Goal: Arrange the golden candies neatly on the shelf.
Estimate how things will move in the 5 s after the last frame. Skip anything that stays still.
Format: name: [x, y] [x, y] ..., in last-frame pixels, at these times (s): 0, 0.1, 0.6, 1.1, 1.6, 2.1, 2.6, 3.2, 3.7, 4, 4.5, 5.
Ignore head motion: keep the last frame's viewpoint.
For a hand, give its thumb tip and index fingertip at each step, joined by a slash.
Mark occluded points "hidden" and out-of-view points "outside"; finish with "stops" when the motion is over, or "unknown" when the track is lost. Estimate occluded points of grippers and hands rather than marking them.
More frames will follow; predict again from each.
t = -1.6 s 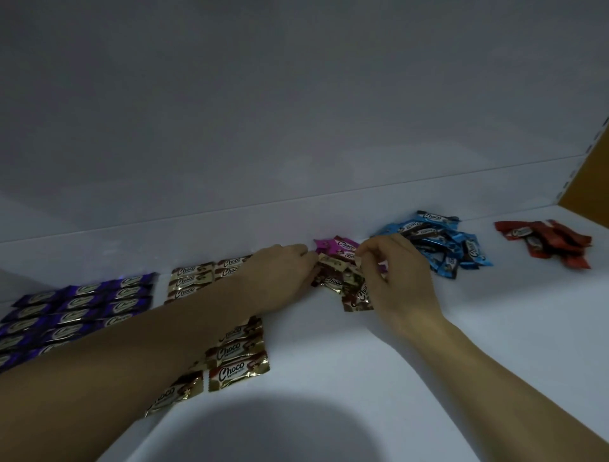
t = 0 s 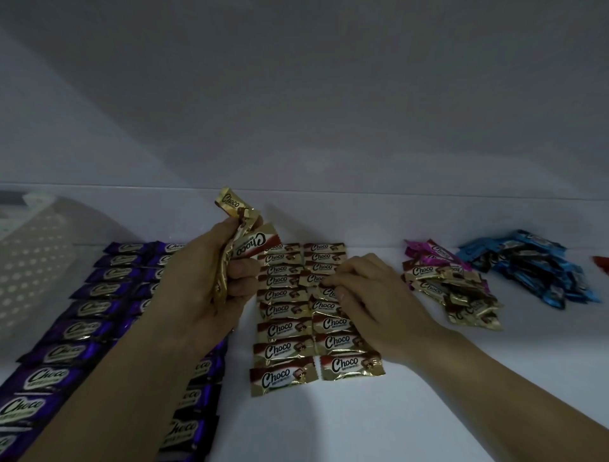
bunch of gold candies: [238, 243] [237, 243] [235, 244] [235, 246] [263, 269] [268, 275] [249, 262] [246, 263] [246, 263] [246, 263] [245, 260] [280, 329]
gold Choco candy: [319, 280] [318, 280] [317, 281] [329, 296] [338, 306] [344, 309] [336, 312] [326, 301] [326, 295] [327, 296] [323, 284] [329, 290]
right hand: [339, 286]/[322, 279] [340, 284]/[324, 280] [334, 287]/[319, 274] [336, 304]/[325, 301] [368, 314]/[359, 312] [361, 368]/[349, 359] [356, 307]/[341, 304] [352, 311]/[333, 301] [362, 302]/[339, 290] [352, 322]/[330, 310] [341, 302]/[322, 281] [344, 245]/[333, 214]

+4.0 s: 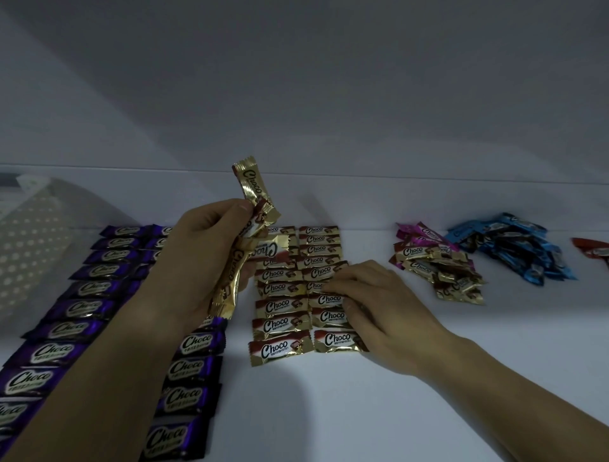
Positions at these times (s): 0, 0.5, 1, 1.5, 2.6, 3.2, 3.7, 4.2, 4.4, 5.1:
bunch of gold candies: [245, 240] [244, 237] [279, 301] [237, 242] [238, 238] [236, 242] [237, 241] [268, 269] [268, 287] [282, 278]
gold Choco candy: hidden hidden [318, 241] [361, 249] [290, 404] [282, 409] [271, 377] [280, 369] stops
gold Choco candy: hidden hidden hidden hidden hidden hidden hidden [300, 244] [310, 249] [389, 412]
left hand: [248, 205]/[270, 225] [244, 205]/[266, 224] [305, 250]/[297, 288] [241, 218]/[273, 224] [242, 196]/[263, 204] [246, 196]/[262, 207] [245, 196]/[261, 208] [297, 241]/[304, 248] [316, 255]/[317, 270] [307, 247]/[309, 259]
right hand: [347, 297]/[325, 288] [336, 279]/[318, 260] [340, 222]/[329, 193] [363, 272]/[368, 248] [290, 411]/[278, 380] [311, 447]/[277, 423] [298, 442]/[268, 392] [330, 268]/[340, 243] [319, 257]/[328, 233] [395, 431]/[410, 449]

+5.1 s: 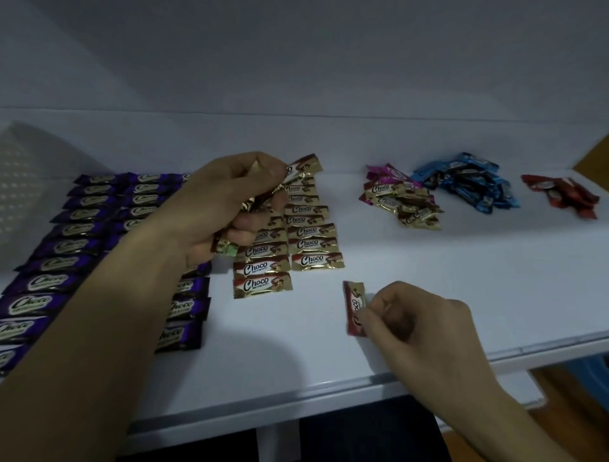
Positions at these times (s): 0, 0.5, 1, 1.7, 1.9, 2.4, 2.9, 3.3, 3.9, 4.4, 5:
bunch of gold candies: [259, 202] [248, 180] [246, 179] [240, 179] [241, 179] [239, 181] [241, 180] [239, 179] [231, 201] [232, 180] [237, 181]
gold Choco candy: [307, 210] [307, 210] [307, 210] [305, 208] [306, 208] [301, 199] stops
gold Choco candy: [355, 308] [320, 297] [317, 280] stops
gold Choco candy: [299, 171] [273, 143] [272, 143] [267, 139] [267, 140] [267, 141] [267, 143] [266, 142] [315, 216] [321, 308] [318, 298]
left hand: [280, 173]/[282, 183] [255, 148]/[259, 160] [253, 149]/[259, 161] [250, 149]/[255, 159] [249, 149]/[255, 162] [251, 150]/[256, 163] [250, 150]/[257, 163] [250, 150]/[256, 161] [264, 159]/[270, 171] [249, 168]/[254, 147] [260, 154]/[269, 165]
right hand: [358, 316]/[369, 327] [341, 321]/[323, 299] [336, 317]/[316, 286] [328, 224]/[312, 214] [329, 224]/[315, 216] [341, 217]/[331, 202] [351, 218]/[334, 202] [360, 239]/[334, 229] [332, 222]/[331, 213] [332, 316]/[326, 308] [339, 297]/[329, 278]

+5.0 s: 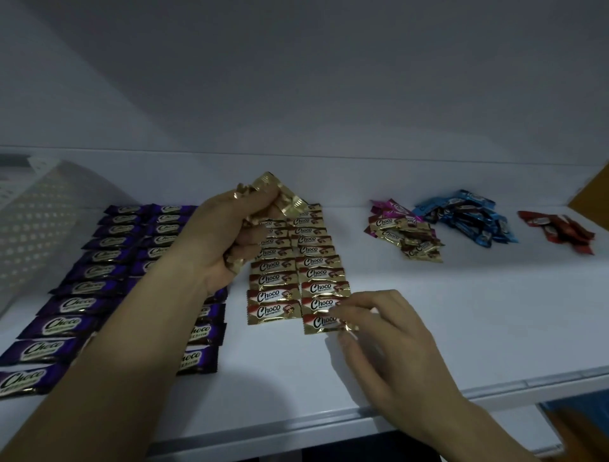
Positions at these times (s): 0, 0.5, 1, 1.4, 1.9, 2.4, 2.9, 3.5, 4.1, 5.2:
bunch of gold candies: [255, 214] [194, 272] [158, 295] [172, 303] [178, 296] [171, 291] [205, 346] [173, 353] [170, 346] [286, 177]
gold Choco candy: [283, 195] [286, 263] [267, 354] [266, 348] [261, 360] [262, 336] [271, 329] stops
gold Choco candy: hidden hidden hidden hidden [181, 284] [172, 286] [237, 314] [285, 368] [282, 360] [346, 198]
gold Choco candy: hidden hidden hidden hidden hidden hidden hidden hidden [196, 325] [303, 169]
left hand: [277, 192]/[284, 201] [248, 263]/[247, 266] [184, 284]/[173, 253] [182, 276]/[189, 267] [172, 291]/[200, 314] [177, 309]/[206, 293] [236, 344]/[226, 276] [194, 372]/[213, 302] [189, 325]/[189, 300] [298, 170]/[302, 171]
right hand: [346, 323]/[337, 304] [308, 284]/[306, 268] [294, 373]/[279, 354] [243, 395]/[246, 378] [296, 374]/[267, 350] [272, 387]/[265, 344] [275, 313]/[272, 287] [295, 388]/[289, 380] [282, 384]/[268, 351] [342, 199]/[346, 194]

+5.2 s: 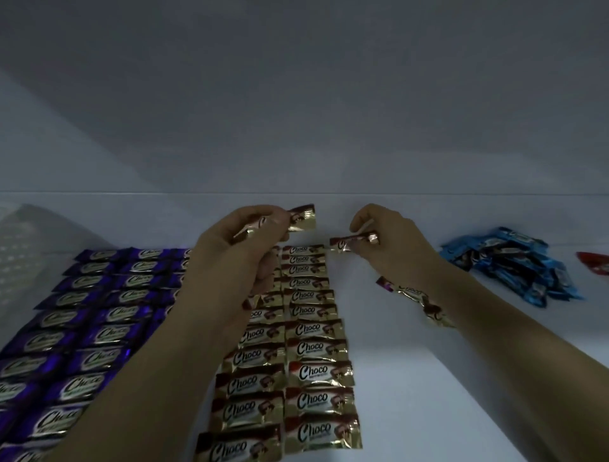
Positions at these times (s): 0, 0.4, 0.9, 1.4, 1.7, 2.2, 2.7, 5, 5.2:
bunch of gold candies: [266, 231] [275, 236] [276, 237] [268, 251] [262, 260] hidden hidden hidden hidden
gold Choco candy: [353, 242] [343, 254] stops
gold Choco candy: [288, 220] [292, 227] [287, 230] [368, 231] [350, 264] [346, 262] stops
gold Choco candy: hidden hidden hidden hidden hidden [287, 247] [303, 251] [355, 271] [355, 271]
left hand: [281, 223]/[289, 221] [274, 235]/[287, 227] [268, 238]/[280, 225] [254, 273]/[264, 226] [272, 266]/[269, 228] [268, 245]/[266, 230] [284, 251]/[280, 241] unknown
right hand: [348, 244]/[353, 238] [358, 249]/[350, 243] [349, 243]/[331, 231] [369, 232]/[366, 225] [354, 255]/[351, 255] [358, 269]/[343, 264] [347, 240]/[338, 223] [467, 249]/[452, 246] [449, 274]/[436, 266]

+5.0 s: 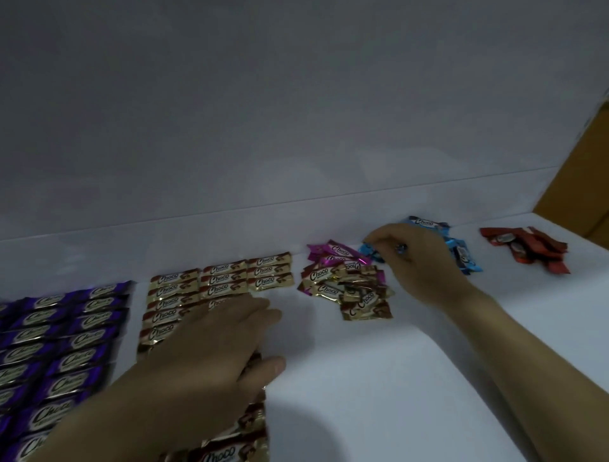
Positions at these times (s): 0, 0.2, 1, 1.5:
bunch of gold candies: [346, 288] [346, 288] [366, 268] [352, 256]
right hand: [374, 243]/[362, 243] [361, 269]/[350, 263] [396, 246]/[386, 246] [373, 259]/[370, 248]

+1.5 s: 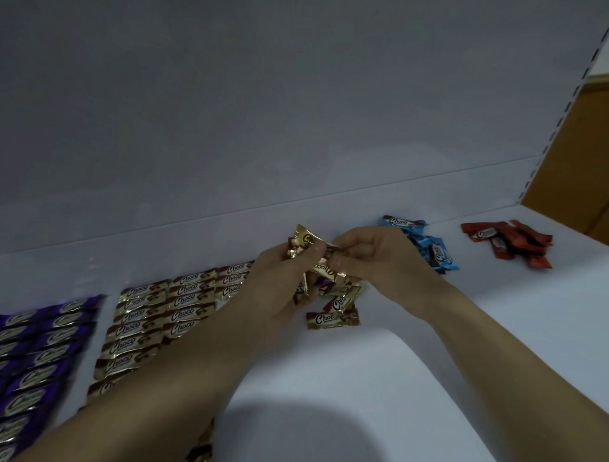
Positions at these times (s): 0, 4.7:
bunch of gold candies: [316, 260] [158, 296]
left hand: [326, 245]/[328, 252] [172, 320]/[165, 301]
right hand: [331, 263]/[327, 252] [229, 297]/[221, 287]

